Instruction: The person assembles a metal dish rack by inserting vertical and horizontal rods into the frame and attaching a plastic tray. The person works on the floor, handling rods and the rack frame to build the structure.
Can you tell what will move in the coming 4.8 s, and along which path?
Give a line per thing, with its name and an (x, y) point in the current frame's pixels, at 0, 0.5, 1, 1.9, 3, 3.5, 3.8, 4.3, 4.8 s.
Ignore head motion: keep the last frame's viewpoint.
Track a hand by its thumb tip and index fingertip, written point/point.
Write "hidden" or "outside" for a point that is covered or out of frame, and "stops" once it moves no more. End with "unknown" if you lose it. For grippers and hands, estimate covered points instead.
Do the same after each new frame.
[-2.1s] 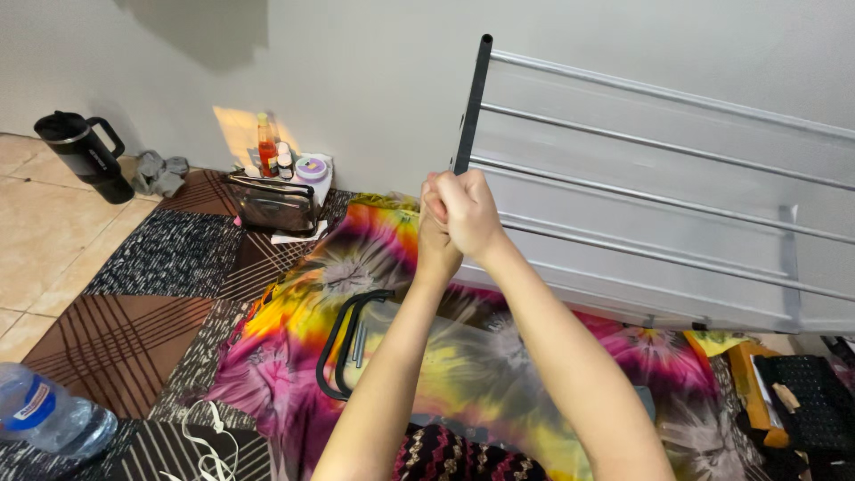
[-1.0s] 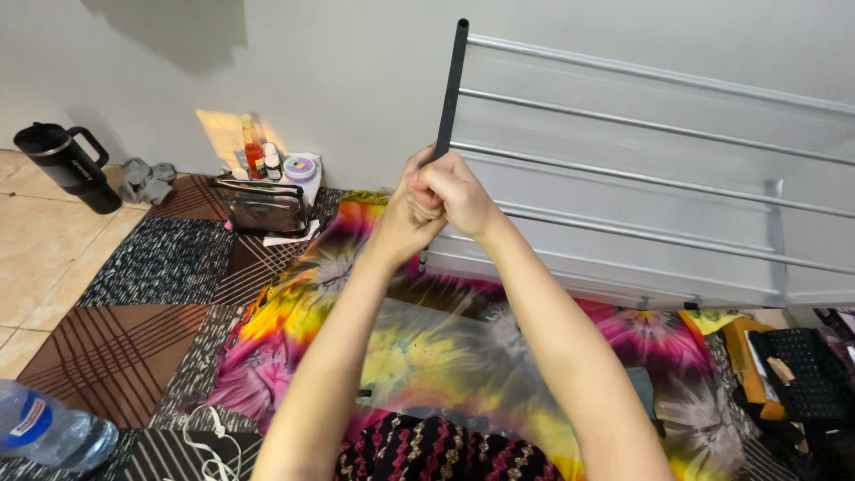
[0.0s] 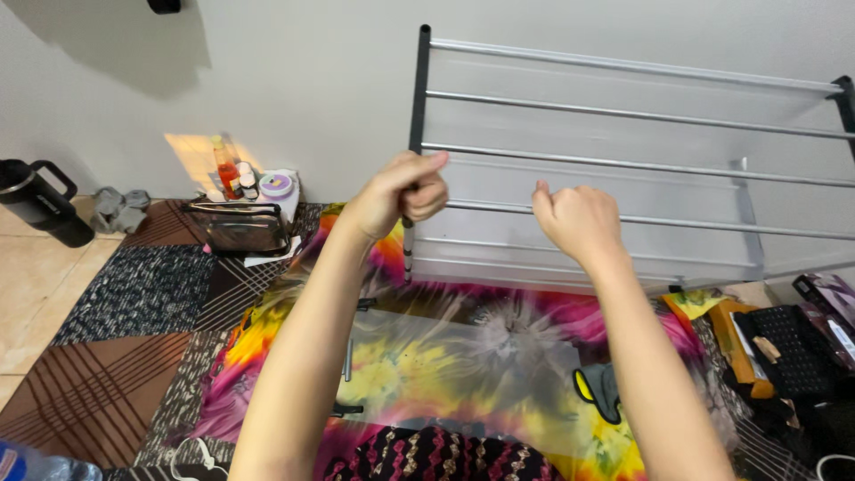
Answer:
left hand: (441, 148)/(397, 193) (358, 127)/(399, 179) (405, 133)/(390, 183) (403, 162)/(419, 171) (365, 107)/(399, 175) (432, 146)/(386, 187) (428, 163)/(384, 191) (385, 123)/(394, 174) (435, 194)/(394, 126)
right hand: (535, 186)/(555, 218) (527, 175)/(539, 206) (528, 178)/(545, 207) (529, 175)/(544, 205) (522, 175)/(533, 204) (526, 180)/(544, 207) (528, 181)/(547, 211) (527, 173)/(540, 203) (527, 179)/(532, 195)

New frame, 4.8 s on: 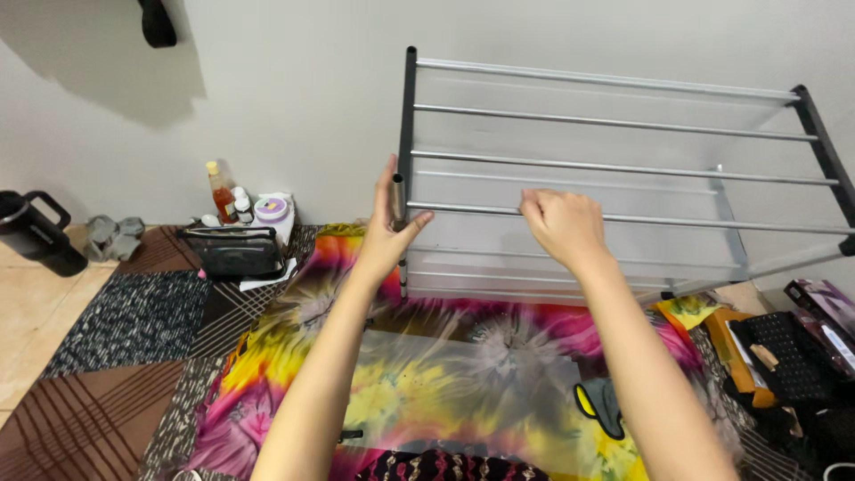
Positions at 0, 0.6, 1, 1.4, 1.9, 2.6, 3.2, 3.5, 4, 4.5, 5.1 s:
metal rack with black ends and translucent panels: (596, 182) (588, 179) (592, 182) (579, 213) (575, 236) (559, 234) (563, 235) (552, 225) (574, 203) (581, 204) (596, 199)
short silver metal tube: (398, 199) (412, 178) (413, 189) (535, 210) (560, 220) (602, 229) (665, 230) hidden hidden hidden hidden
left hand: (436, 213)/(395, 149) (349, 261)/(348, 243) (359, 260)/(360, 241) (444, 296)/(433, 249) (435, 161)/(389, 134) (416, 142)/(413, 160) (456, 165)/(383, 149) (457, 144)/(403, 109) (460, 112)/(432, 62) (458, 161)/(413, 116) (470, 180)/(424, 118)
right hand: (524, 196)/(530, 212) (530, 181)/(537, 200) (533, 190)/(543, 210) (619, 186)/(621, 200) (642, 190)/(638, 199) (662, 159)/(642, 153) (659, 211)/(628, 225) (647, 170)/(668, 242) (564, 203)/(566, 260) (542, 207)/(514, 232) (524, 210)/(545, 272)

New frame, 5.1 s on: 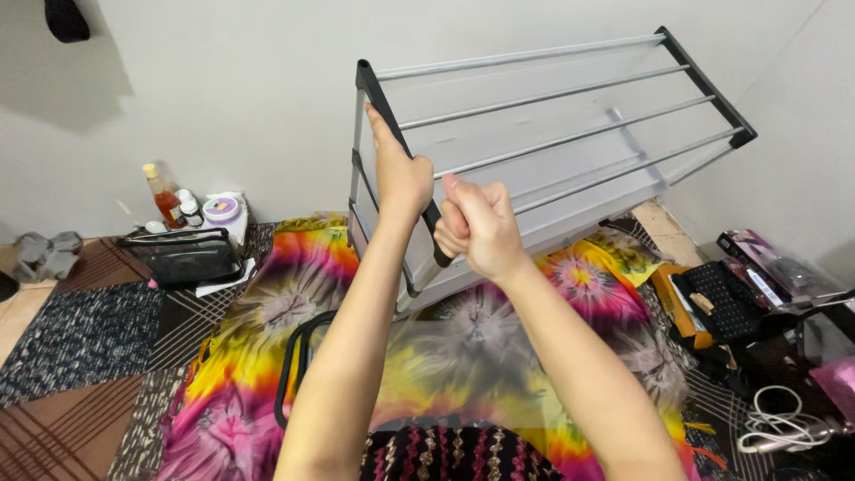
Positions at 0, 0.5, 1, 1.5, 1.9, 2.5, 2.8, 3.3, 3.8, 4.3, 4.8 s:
metal rack with black ends and translucent panels: (528, 167) (521, 166) (525, 164) (525, 161) (518, 165) (512, 162) (508, 162) (507, 165) (504, 164) (469, 176) (469, 176)
short silver metal tube: hidden (476, 220) (473, 215) (470, 210) (570, 131) (522, 195) (491, 211) (471, 222) (421, 250) (347, 335) (333, 377)
left hand: (413, 160)/(361, 102) (408, 158)/(356, 107) (412, 165)/(360, 110) (407, 152)/(356, 102) (399, 157)/(351, 107) (386, 129)/(337, 98) (373, 125)/(330, 88) (371, 172)/(375, 143) (363, 187)/(360, 143) (345, 362)/(349, 356) (339, 401)/(338, 398)
right hand: (456, 178)/(481, 233) (456, 208)/(450, 225) (444, 211)/(484, 243) (448, 210)/(449, 216) (696, 13)/(656, 119) (531, 157)/(508, 158) (491, 179)/(480, 176) (487, 199)/(472, 200) (434, 228)/(426, 222) (353, 321)/(351, 308) (340, 373)/(333, 367)

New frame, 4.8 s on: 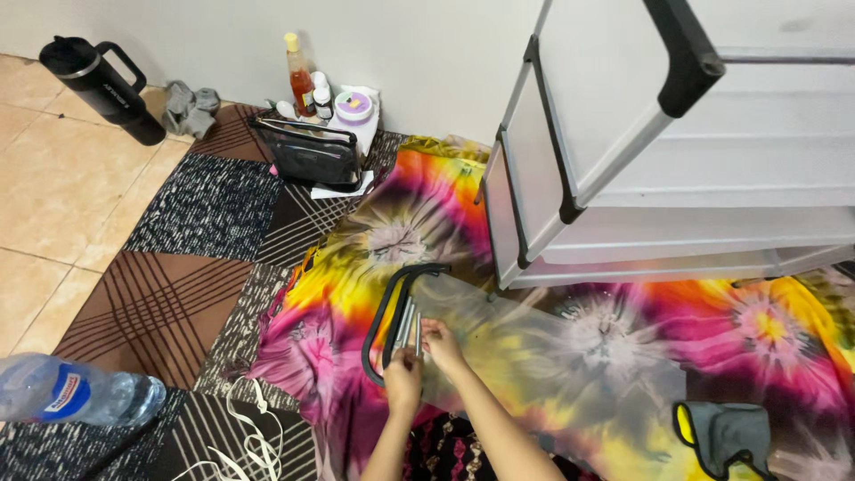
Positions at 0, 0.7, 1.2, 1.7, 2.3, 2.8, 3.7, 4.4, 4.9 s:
metal rack with black ends and translucent panels: (675, 140) (675, 140) (675, 140) (721, 146) (663, 139) (674, 173) (759, 183) (798, 169) (798, 174)
short silver metal tube: (418, 334) (413, 332) hidden hidden hidden (400, 322) stops
left hand: (415, 355)/(414, 351) (410, 355)/(407, 348) (436, 313)/(428, 310) (541, 203)/(508, 169) (471, 191)/(471, 173) (434, 183)/(441, 171) outside outside outside
right hand: (423, 325)/(416, 316) (427, 331)/(419, 316) (469, 310)/(469, 294) (773, 227)/(809, 175) outside outside (733, 61)/(742, 34) (510, 18)/(511, 27) (509, 48)/(533, 41)

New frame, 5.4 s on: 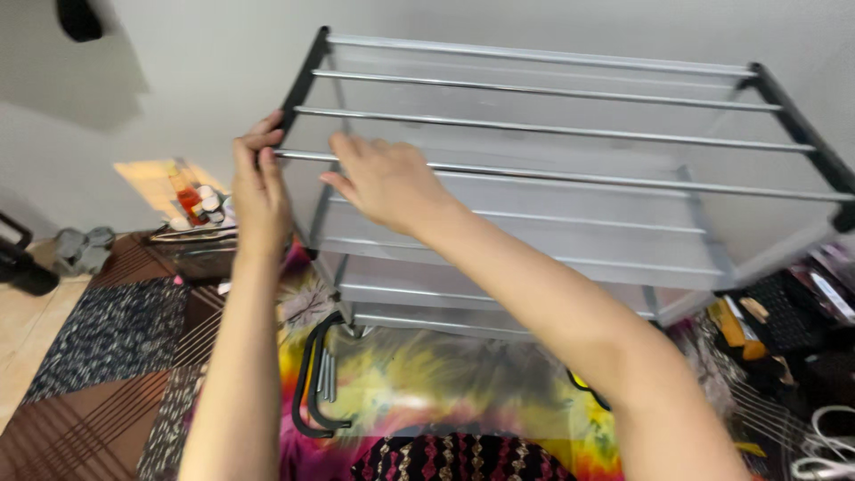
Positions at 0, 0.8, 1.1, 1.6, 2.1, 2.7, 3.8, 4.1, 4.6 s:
metal rack with black ends and translucent panels: (521, 198) (485, 191) (518, 197) (520, 196) (515, 194) (523, 191) (519, 191) (523, 192) (509, 189)
left hand: (267, 148)/(275, 141) (620, 172)/(622, 148) (802, 190)/(764, 192) (803, 194)/(737, 211) (784, 212)/(724, 205) (801, 216)/(735, 207) (757, 214)/(733, 195) (713, 216)/(649, 208) (714, 211)/(628, 205)
right hand: (323, 178)/(345, 153) (824, 171)/(814, 164) (837, 198)/(798, 202) (824, 173)/(800, 206) (815, 174)/(789, 209) (755, 247)/(770, 257) (829, 193)/(823, 202) (840, 185)/(848, 188) (725, 176)/(730, 211)

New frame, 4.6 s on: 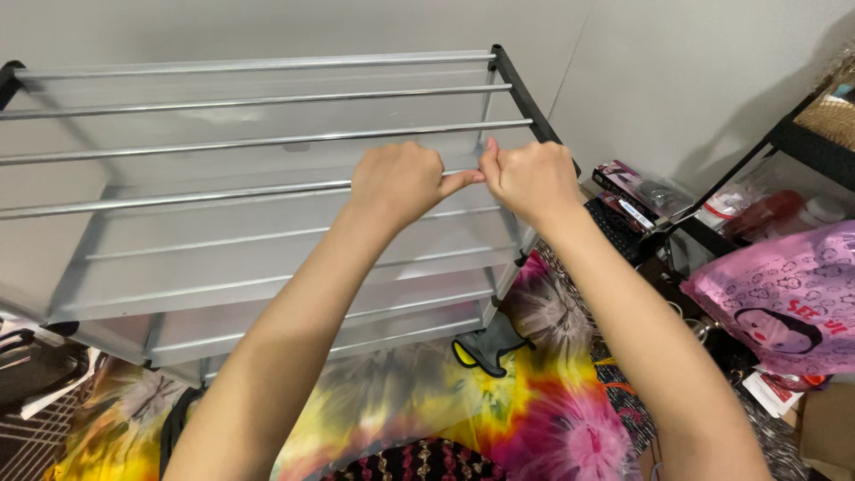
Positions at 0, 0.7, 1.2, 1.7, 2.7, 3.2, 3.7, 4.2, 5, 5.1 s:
metal rack with black ends and translucent panels: (287, 207) (284, 212) (287, 201) (295, 203) (288, 205) (304, 204) (303, 212) (312, 209) (347, 196) (314, 207)
left hand: (481, 183)/(415, 193) (458, 168)/(453, 181) (458, 176)/(449, 173) (543, 167)/(533, 155) (526, 162)/(534, 145) (414, 183)/(361, 189) (415, 187)/(363, 188) (255, 191)/(200, 210) outside outside
right hand: (486, 146)/(505, 177) (478, 146)/(490, 177) (551, 113)/(547, 119) (559, 153)/(564, 159) (552, 151)/(564, 143) (572, 154)/(583, 148) (581, 154)/(579, 173) (580, 154)/(582, 171) (598, 160)/(584, 158) (586, 140)/(569, 137)

